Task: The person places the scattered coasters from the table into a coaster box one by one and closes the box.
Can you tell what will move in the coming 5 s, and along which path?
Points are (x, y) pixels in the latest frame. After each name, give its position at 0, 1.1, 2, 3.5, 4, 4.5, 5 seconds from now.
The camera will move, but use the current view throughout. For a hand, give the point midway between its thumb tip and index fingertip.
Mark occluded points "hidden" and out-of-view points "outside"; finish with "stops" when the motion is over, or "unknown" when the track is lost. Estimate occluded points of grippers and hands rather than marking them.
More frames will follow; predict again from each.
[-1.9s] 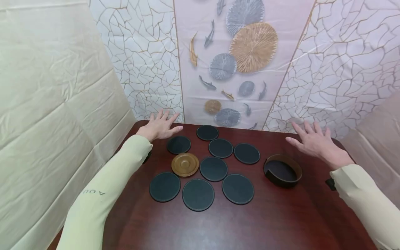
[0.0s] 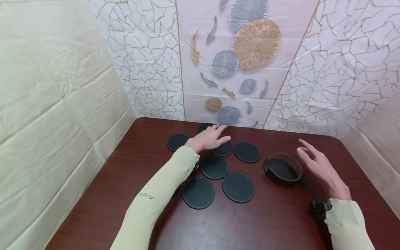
black round coaster: (247, 152) (247, 152) (247, 152) (255, 154) (252, 153) (253, 151) (259, 153)
left hand: (232, 132) (253, 146) (254, 152) (257, 147) (253, 142) (249, 140) (254, 142)
right hand: (301, 145) (300, 158) (298, 163) (297, 164) (298, 164) (300, 165) (297, 163)

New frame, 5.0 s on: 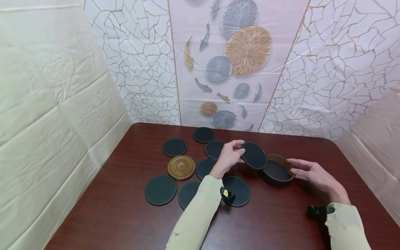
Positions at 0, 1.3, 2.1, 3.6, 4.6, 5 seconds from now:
black round coaster: (254, 156) (268, 165) (274, 168) stops
left hand: (248, 145) (260, 157) (268, 161) (252, 168) (244, 180) (243, 182)

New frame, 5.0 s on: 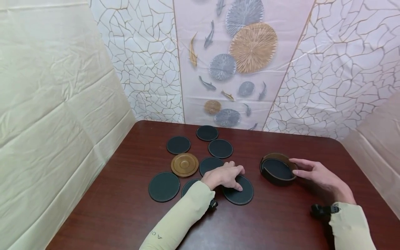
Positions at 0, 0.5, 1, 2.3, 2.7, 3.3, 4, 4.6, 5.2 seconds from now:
black round coaster: (238, 190) (236, 190) (236, 192) (248, 175) (251, 170) (256, 160) (264, 160) (272, 163) (275, 163)
left hand: (246, 181) (241, 182) (241, 182) (252, 161) (252, 154) (253, 147) (259, 148) (264, 153) (266, 154)

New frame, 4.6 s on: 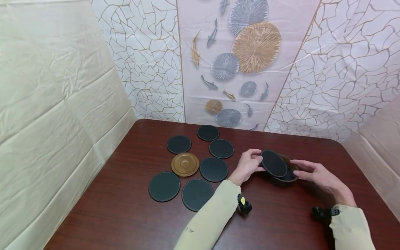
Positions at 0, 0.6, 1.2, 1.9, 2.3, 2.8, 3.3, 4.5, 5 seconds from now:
black round coaster: (274, 164) (277, 164) (279, 169) stops
left hand: (265, 154) (268, 155) (270, 161) (267, 161) (267, 166) (262, 169) (248, 167) (213, 178) (206, 186)

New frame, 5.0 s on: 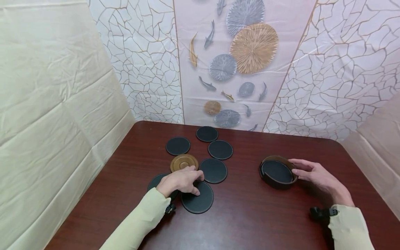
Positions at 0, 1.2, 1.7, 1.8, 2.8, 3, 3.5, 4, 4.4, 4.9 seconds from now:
black round coaster: (197, 197) (198, 205) (202, 199) (204, 197) (218, 186) (224, 180) (235, 168) (242, 156) (246, 151) (256, 151)
left hand: (205, 187) (203, 194) (207, 186) (209, 182) (223, 170) (227, 164) (236, 154) (238, 144) (239, 140) (247, 142)

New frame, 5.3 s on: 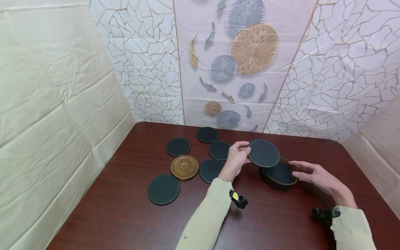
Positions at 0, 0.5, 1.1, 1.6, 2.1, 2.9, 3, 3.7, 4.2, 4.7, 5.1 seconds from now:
black round coaster: (263, 153) (269, 159) (276, 168) (281, 170) stops
left hand: (254, 145) (259, 150) (269, 158) (271, 162) (268, 161) (251, 163) (248, 162) (229, 160) (219, 162) (217, 163) (215, 163)

